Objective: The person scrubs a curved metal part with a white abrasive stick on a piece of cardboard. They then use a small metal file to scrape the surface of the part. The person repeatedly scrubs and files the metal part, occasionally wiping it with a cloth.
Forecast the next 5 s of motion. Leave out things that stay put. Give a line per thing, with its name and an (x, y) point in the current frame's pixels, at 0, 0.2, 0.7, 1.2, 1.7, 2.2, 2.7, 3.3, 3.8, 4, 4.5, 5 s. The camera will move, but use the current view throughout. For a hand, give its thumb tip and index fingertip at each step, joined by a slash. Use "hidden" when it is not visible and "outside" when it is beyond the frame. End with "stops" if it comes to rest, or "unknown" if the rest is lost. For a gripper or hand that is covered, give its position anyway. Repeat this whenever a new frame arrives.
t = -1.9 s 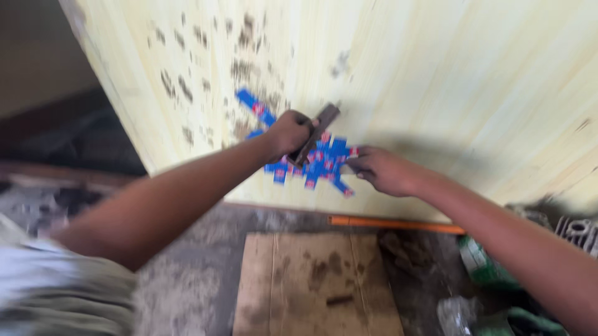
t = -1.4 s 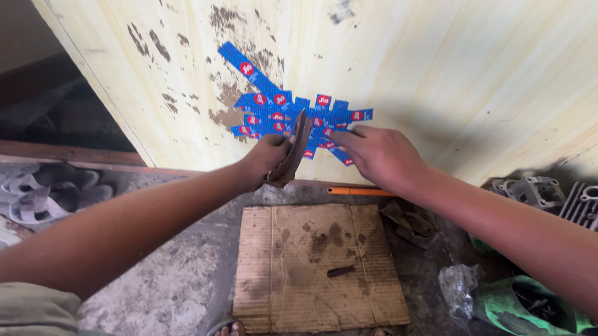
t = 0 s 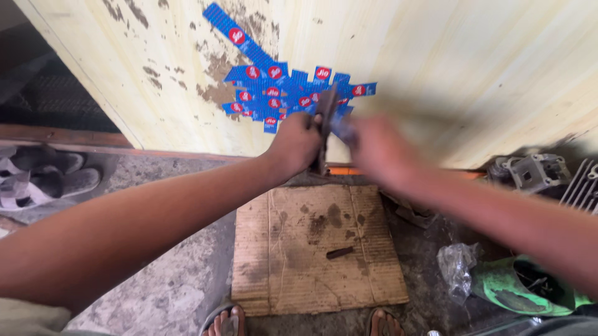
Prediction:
curved dark brown metal part: (324, 129) (321, 134) (325, 138) (328, 135) (327, 143) (322, 159) (323, 152) (315, 152) stops
flat silvery file blade: (348, 133) (352, 117) (351, 145) (362, 157) (379, 157) (378, 169) (353, 155) (379, 142) (346, 154) (347, 145) (347, 157) (352, 150)
left hand: (321, 117)/(316, 135) (318, 124)/(314, 139) (322, 118)/(315, 129) (326, 116)/(319, 129) (332, 127)/(325, 133) (331, 137)/(321, 147) (320, 139)/(316, 151) (315, 132)/(318, 150) (314, 133)/(315, 151) (314, 133)/(313, 152) (313, 133)/(313, 151) (316, 139)/(320, 156)
right hand: (344, 145)/(341, 139) (346, 124)/(345, 119) (345, 143)/(344, 135) (337, 147)/(342, 152) (345, 148)/(348, 155) (344, 152)/(347, 161) (344, 164)/(347, 160) (349, 153)/(343, 138) (333, 164)/(343, 148) (336, 154)/(347, 145) (334, 165)/(343, 156) (337, 167)/(343, 157)

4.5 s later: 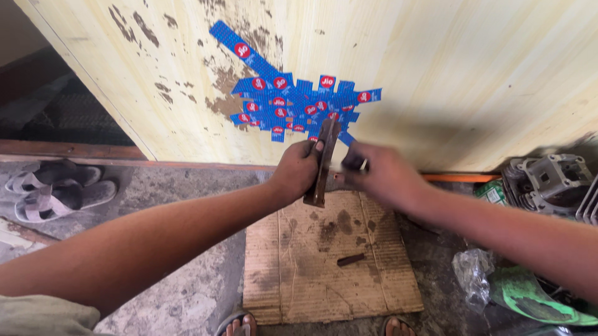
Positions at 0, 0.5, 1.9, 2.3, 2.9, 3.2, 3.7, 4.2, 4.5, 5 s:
curved dark brown metal part: (322, 161) (324, 162) (329, 148) (333, 145) (337, 140) (338, 153) (343, 146) stops
flat silvery file blade: (355, 165) (361, 158) (365, 148) (368, 152) (367, 154) (367, 164) (372, 155) (371, 147) (369, 141) (376, 140)
left hand: (321, 143)/(321, 160) (324, 148)/(329, 165) (331, 134)/(331, 150) (336, 127)/(338, 141) (339, 124)/(340, 138) (341, 134)/(340, 150) (343, 133)/(342, 151) (339, 136)/(343, 156) (342, 132)/(346, 149) (343, 128)/(348, 146)
right hand: (343, 174)/(351, 164) (346, 175)/(352, 166) (347, 161)/(350, 159) (353, 156)/(358, 153) (357, 156)/(358, 150) (360, 166)/(360, 160) (362, 166)/(363, 157) (366, 158)/(365, 149) (368, 151)/(367, 143) (370, 156)/(364, 145)

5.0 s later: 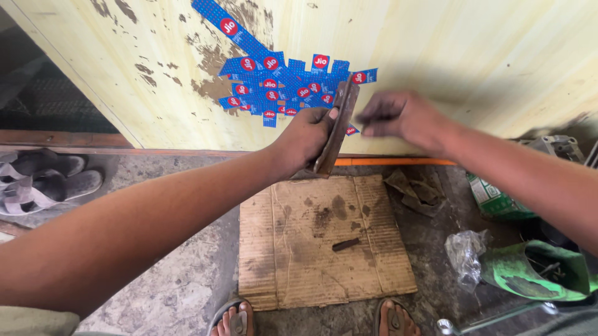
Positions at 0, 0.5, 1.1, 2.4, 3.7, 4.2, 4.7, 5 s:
curved dark brown metal part: (337, 128) (313, 163) (305, 162) (300, 208) (295, 227) (324, 165) (357, 144) (358, 148)
flat silvery file blade: (372, 121) (371, 123) (387, 136) (392, 114) (397, 83) (355, 155) (398, 158) (392, 146)
left hand: (337, 110)/(342, 129) (317, 140)/(322, 159) (304, 161)/(318, 147) (302, 213)/(302, 211) (291, 229)/(298, 225) (330, 164)/(332, 164) (355, 160)/(363, 142) (360, 147)/(365, 152)
right hand: (366, 139)/(360, 127) (371, 131)/(370, 128) (370, 153)/(342, 138) (375, 131)/(374, 128) (375, 96)/(379, 93) (354, 157)/(354, 160) (376, 138)/(371, 143) (372, 132)/(369, 133)

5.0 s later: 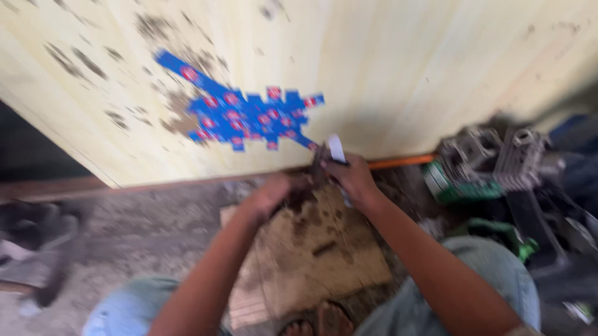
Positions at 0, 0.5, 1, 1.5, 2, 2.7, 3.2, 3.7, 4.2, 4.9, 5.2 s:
curved dark brown metal part: (312, 175) (308, 183) (284, 228) (273, 244) (278, 244) (287, 246) (289, 243) (293, 242) (289, 247) (288, 231) (287, 231)
flat silvery file blade: (341, 170) (337, 194) (313, 234) (303, 239) (296, 242) (303, 252) (303, 245) hidden hidden (301, 241) (300, 238)
left hand: (311, 176)/(318, 178) (304, 186)/(302, 184) (282, 231)/(277, 231) (274, 256)/(269, 250) (277, 256)/(276, 252) (281, 252)/(280, 247) (280, 251)/(279, 245) (292, 245)/(285, 240) (286, 253)/(281, 252) (295, 235)/(284, 221) (292, 234)/(291, 214)
right hand: (323, 160)/(321, 161) (324, 179)/(321, 184) (312, 237)/(314, 237) (304, 240)/(306, 240) (296, 248)/(299, 239) (300, 254)/(304, 250) (296, 250)/(303, 243) (299, 252)/(304, 249) (302, 257)/(305, 257) (299, 246)/(300, 242) (301, 244)/(299, 240)

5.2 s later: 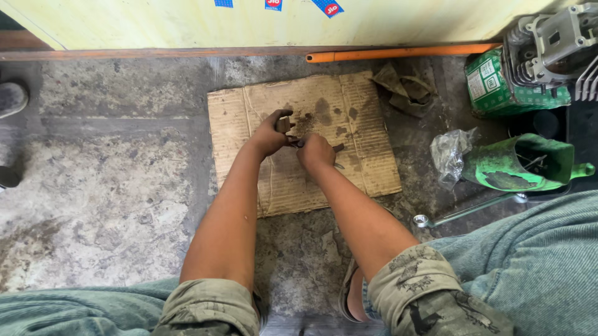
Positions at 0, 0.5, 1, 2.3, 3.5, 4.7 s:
left hand: (293, 139)/(294, 114) (285, 138)/(279, 136) stops

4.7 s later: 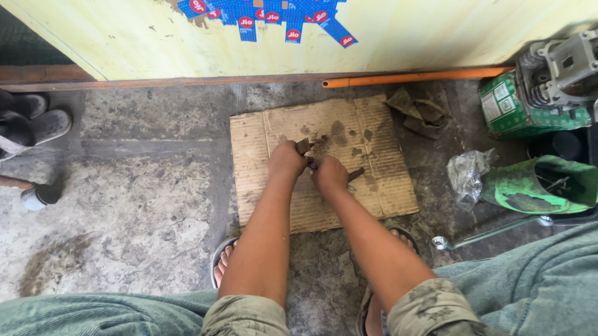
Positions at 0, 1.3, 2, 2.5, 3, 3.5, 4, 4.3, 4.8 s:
right hand: (312, 171)/(315, 167) (311, 168)/(317, 163) (317, 168)/(320, 165) (312, 167)/(317, 165) (310, 167)/(313, 163) (314, 163)/(320, 163) (313, 164)/(318, 162) (315, 161)/(314, 159) (314, 158)/(319, 159)

